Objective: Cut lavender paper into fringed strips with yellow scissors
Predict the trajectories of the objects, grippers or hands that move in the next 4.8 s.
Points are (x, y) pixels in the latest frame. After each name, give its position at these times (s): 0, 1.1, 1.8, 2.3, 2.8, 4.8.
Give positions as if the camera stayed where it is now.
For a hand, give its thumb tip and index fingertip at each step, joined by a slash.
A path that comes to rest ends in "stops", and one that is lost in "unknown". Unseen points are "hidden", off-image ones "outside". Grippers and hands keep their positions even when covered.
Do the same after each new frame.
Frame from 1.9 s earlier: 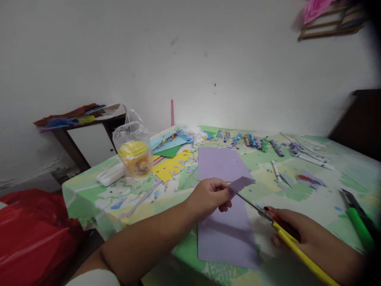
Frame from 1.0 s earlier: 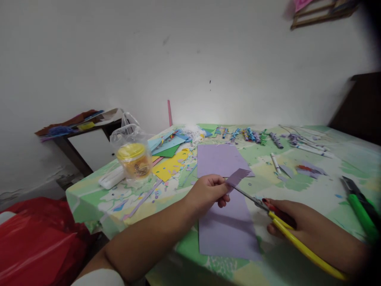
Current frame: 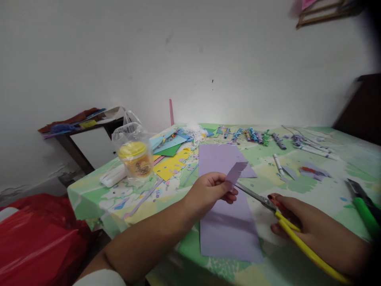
fringed lavender paper strip: (235, 173) (239, 174) (227, 177) (230, 182) (237, 186) (228, 161)
left hand: (239, 182)/(232, 186) (234, 190)/(220, 192) (235, 182)/(227, 174) (236, 182)/(230, 186) (236, 189)/(235, 192) (224, 174)/(219, 181)

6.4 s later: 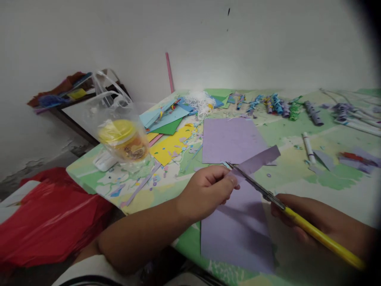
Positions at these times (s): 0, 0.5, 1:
left hand: (235, 178)/(235, 191) (234, 175)/(236, 187) (244, 181)/(238, 192)

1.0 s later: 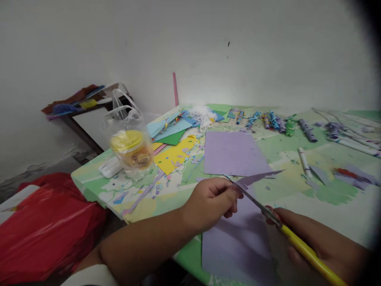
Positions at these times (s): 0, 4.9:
yellow and red handled scissors: (282, 227) outside
fringed lavender paper strip: (255, 179) (351, 167)
left hand: (244, 191)/(239, 201) (350, 171)/(346, 177)
right hand: (273, 242)/(258, 220) (360, 219)/(380, 220)

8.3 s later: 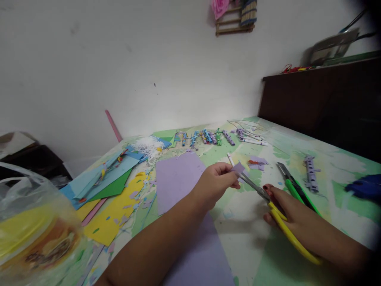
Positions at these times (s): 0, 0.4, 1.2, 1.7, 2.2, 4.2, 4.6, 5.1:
yellow and red handled scissors: (271, 204) (273, 201) (271, 203) (270, 205) (271, 203) hidden (327, 192) (320, 192)
fringed lavender paper strip: (238, 169) (239, 171) (243, 174) (243, 175) (243, 175) (255, 157) (244, 159) (244, 159)
left hand: (239, 175)/(238, 178) (240, 171)/(236, 177) (249, 182)/(245, 185) (247, 184)/(244, 188) (246, 182)/(245, 188) (237, 142)/(256, 146) (238, 141)/(250, 143) (208, 126)/(209, 129)

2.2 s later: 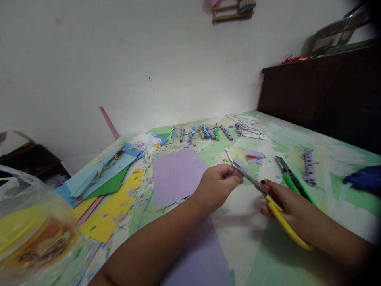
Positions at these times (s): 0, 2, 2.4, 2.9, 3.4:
yellow and red handled scissors: (268, 197) hidden (326, 185) (318, 185) (311, 185)
fringed lavender paper strip: (240, 169) (253, 151) (242, 153) stops
left hand: (243, 177)/(242, 182) (235, 136)/(254, 140) (236, 135)/(248, 137) (205, 121)/(206, 124) (131, 128)/(133, 136)

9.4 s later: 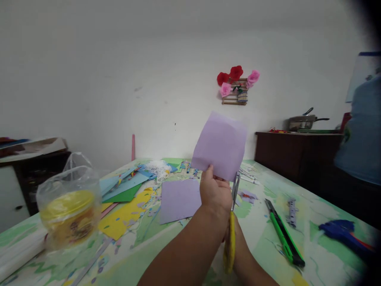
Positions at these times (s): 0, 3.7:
yellow and red handled scissors: (232, 213) (244, 205)
lavender paper sheet: (220, 147) (237, 143)
left hand: (210, 164)/(209, 161) (234, 171)/(229, 162)
right hand: (219, 211)/(217, 216) (232, 203)/(229, 211)

